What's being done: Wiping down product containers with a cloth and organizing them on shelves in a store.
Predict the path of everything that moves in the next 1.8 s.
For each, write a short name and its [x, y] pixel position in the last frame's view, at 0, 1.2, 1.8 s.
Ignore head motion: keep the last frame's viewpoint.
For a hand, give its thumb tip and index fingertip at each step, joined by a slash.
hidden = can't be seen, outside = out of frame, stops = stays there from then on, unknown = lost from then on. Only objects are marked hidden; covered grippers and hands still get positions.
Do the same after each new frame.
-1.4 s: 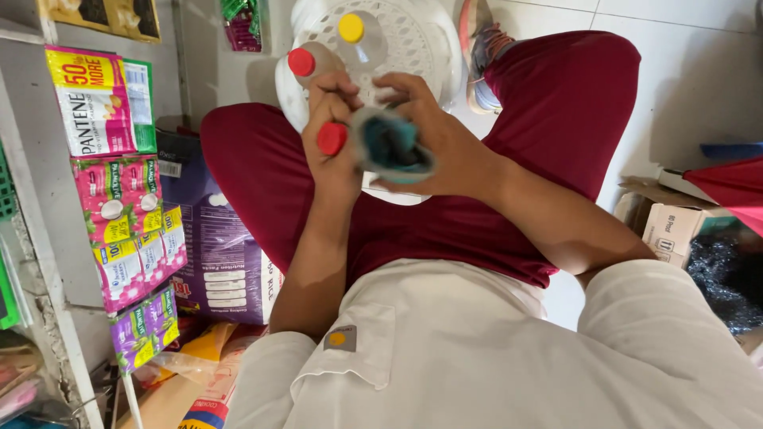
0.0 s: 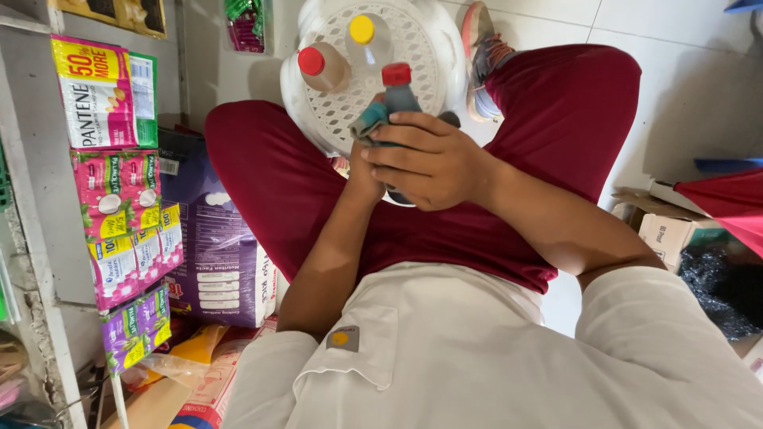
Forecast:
dark bottle with red cap: [401, 125] [413, 166] [470, 167]
teal and grey cloth: [379, 123] [417, 115] [496, 125]
left hand: [374, 124]/[398, 115] [380, 117]/[420, 96] [437, 108]/[475, 99]
right hand: [386, 180]/[370, 168] [413, 171]/[413, 146] [483, 162]/[483, 133]

